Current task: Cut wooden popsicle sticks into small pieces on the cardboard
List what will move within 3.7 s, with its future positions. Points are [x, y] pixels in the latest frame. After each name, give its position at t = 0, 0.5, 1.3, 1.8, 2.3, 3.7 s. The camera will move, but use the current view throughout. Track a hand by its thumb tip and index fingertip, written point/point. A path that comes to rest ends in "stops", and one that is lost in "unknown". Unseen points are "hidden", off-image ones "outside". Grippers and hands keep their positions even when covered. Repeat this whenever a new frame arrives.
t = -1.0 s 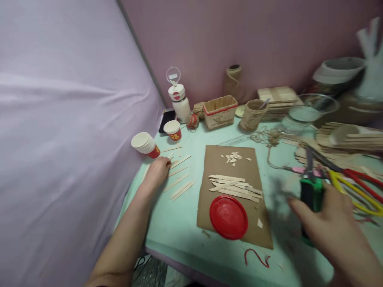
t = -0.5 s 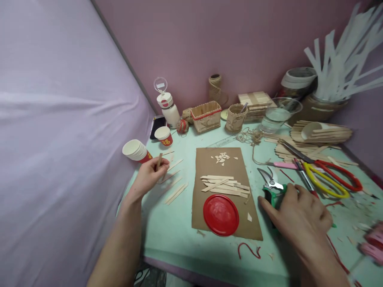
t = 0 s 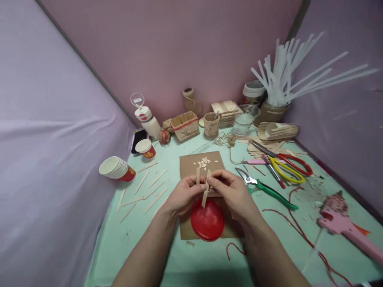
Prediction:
angle-cut wooden popsicle stick: [198, 176] [195, 184] [192, 181] [204, 195] [206, 199] [196, 185]
angle-cut wooden popsicle stick: [206, 189] [211, 177] hidden hidden hidden hidden
left hand: [208, 184]/[208, 183] [196, 177]/[201, 175] [192, 176]/[197, 176] [205, 188]/[212, 192] [208, 191]/[215, 197] [197, 181]/[200, 180]
right hand: [208, 176]/[208, 178] [215, 183]/[210, 178] [204, 190]/[195, 185] [207, 180]/[206, 175] [207, 183]/[207, 179] [202, 192]/[193, 193]

